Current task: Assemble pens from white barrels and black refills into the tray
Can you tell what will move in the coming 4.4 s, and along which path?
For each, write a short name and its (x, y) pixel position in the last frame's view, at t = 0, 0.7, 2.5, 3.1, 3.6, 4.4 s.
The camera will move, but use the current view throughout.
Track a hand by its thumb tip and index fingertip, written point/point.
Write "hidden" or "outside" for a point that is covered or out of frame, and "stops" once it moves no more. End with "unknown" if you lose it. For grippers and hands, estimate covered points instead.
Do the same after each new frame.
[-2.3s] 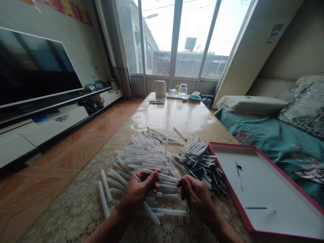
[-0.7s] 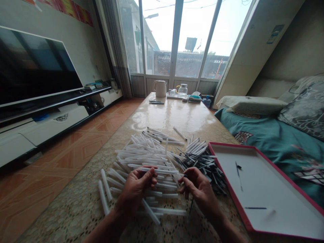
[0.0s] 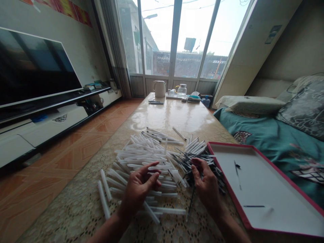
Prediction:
bunch of white pens with black tips: (161, 136) (161, 136) (157, 137) (161, 136) (170, 141) (192, 154)
left hand: (160, 173)/(159, 163) (154, 170)/(144, 158) (149, 168)/(143, 160) (148, 167)/(144, 159) (148, 167)/(144, 159) (154, 173)/(153, 164)
right hand: (193, 166)/(193, 161) (189, 156)/(187, 155) (158, 139)/(159, 136) (160, 142)/(161, 139) unknown

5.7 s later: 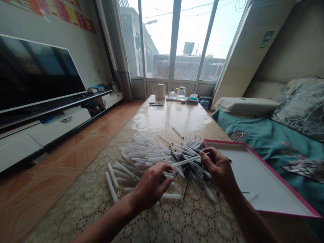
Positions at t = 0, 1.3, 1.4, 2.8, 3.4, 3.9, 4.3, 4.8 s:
white pen: (189, 160) (173, 190) (172, 189) (162, 169) (163, 170) stops
left hand: (172, 179)/(174, 173) (173, 192)/(165, 194) (172, 189)/(165, 194) (158, 166)/(157, 167) (159, 168)/(159, 169) stops
right hand: (200, 153)/(201, 157) (175, 194)/(182, 206) (174, 193)/(182, 202) (182, 170)/(181, 183) (179, 173)/(180, 182) (179, 174)/(178, 179) (178, 173)/(177, 177) (180, 172)/(179, 183)

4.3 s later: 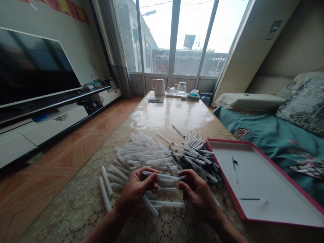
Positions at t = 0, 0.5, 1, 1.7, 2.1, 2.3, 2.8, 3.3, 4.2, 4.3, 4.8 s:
white pen: (163, 176) (163, 176) (162, 176) (147, 166) (129, 158) (136, 155) hidden hidden hidden hidden hidden
pile of white pen barrels: (142, 161) (142, 161) (142, 161) (142, 161) (142, 161) (142, 161) (142, 161) (141, 163) (148, 159) (149, 158) (154, 150)
left hand: (159, 174)/(158, 174) (158, 175)/(158, 174) (159, 174)/(157, 174) (144, 163)/(143, 163) (129, 156)/(127, 156) (137, 159)/(130, 148) (151, 202)/(159, 167) (123, 200)/(129, 165) (134, 147)/(130, 139) (136, 145)/(134, 140) (145, 137)/(144, 136)
right hand: (180, 179)/(179, 182) (182, 178)/(180, 189) (181, 179)/(181, 187) (187, 178)/(189, 183) (197, 173)/(197, 174) (192, 172)/(190, 164) (177, 195)/(171, 181) (146, 220)/(135, 186) (147, 195)/(141, 172) (147, 192)/(142, 170) (153, 172)/(148, 157)

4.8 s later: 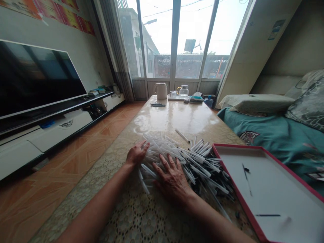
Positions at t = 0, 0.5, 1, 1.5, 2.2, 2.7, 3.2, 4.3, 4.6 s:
pile of white pen barrels: (158, 157) (155, 160) (155, 164) (155, 164) (156, 163) (157, 162) (155, 157) stops
pair of capped white pens: hidden hidden (208, 164) (208, 160) (155, 192) (145, 200) (150, 217) stops
left hand: (148, 143)/(147, 141) (146, 145)/(146, 140) (140, 148)/(138, 140) (128, 199)/(126, 171) (126, 177)/(120, 163) (139, 168)/(136, 154) (140, 182)/(139, 163) (136, 181)/(136, 163) (136, 180)/(136, 163)
right hand: (157, 181)/(152, 164) (162, 186)/(158, 165) (199, 173)/(200, 166) (207, 165)/(205, 167) (163, 196)/(158, 197) (151, 201)/(151, 199) (212, 192)/(209, 189) (199, 147)/(186, 142) (198, 146)/(193, 145)

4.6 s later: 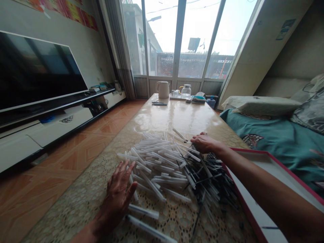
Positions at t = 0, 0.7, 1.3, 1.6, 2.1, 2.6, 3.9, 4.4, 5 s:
handful of capped white pens: (200, 146) (224, 138) (168, 185) (158, 197) (155, 201) (148, 199) (148, 199) (148, 199) (144, 201)
white pen with black tip: (180, 135) (180, 135) (180, 135) (180, 135) (180, 135) (189, 138) (184, 128) hidden hidden
left hand: (134, 182)/(134, 164) (135, 184)/(135, 165) (139, 218)/(136, 170) (133, 220)/(138, 185) (144, 228)/(152, 192) (122, 163)/(118, 153) (126, 167)/(125, 154) (126, 166)/(127, 154) (131, 200)/(136, 169)
right hand: (199, 148)/(194, 146) (219, 138)/(217, 140) (188, 186)/(178, 188) (153, 197)/(151, 192) (185, 169)/(185, 167) (194, 147)/(195, 146) (184, 135)/(187, 133) unknown

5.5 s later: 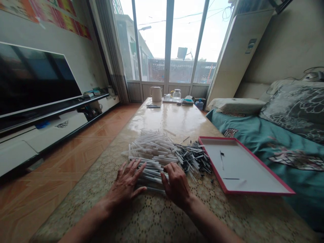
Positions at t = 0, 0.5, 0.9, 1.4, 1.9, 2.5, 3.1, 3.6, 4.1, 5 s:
handful of capped white pens: (152, 173) (157, 169) (156, 167) (158, 168) (153, 165) stops
capped white pen: hidden hidden hidden hidden (163, 162) (159, 160) (163, 161) (168, 172) (167, 171) (164, 166)
left hand: (145, 186)/(147, 165) (153, 178)/(152, 159) (153, 175)/(152, 158) (153, 174)/(150, 157) (155, 171)/(159, 160) (159, 162)/(159, 160) (156, 160)/(158, 151) (166, 175)/(162, 178) (162, 170)/(154, 181) (164, 167)/(164, 160)
right hand: (164, 173)/(164, 175) (172, 169)/(170, 166) (167, 169)/(166, 165) (171, 164)/(171, 163) (176, 166)/(175, 162) (171, 167)/(167, 160) (172, 164)/(173, 172) (171, 176)/(177, 185) (172, 176)/(179, 181) (169, 170)/(171, 175)

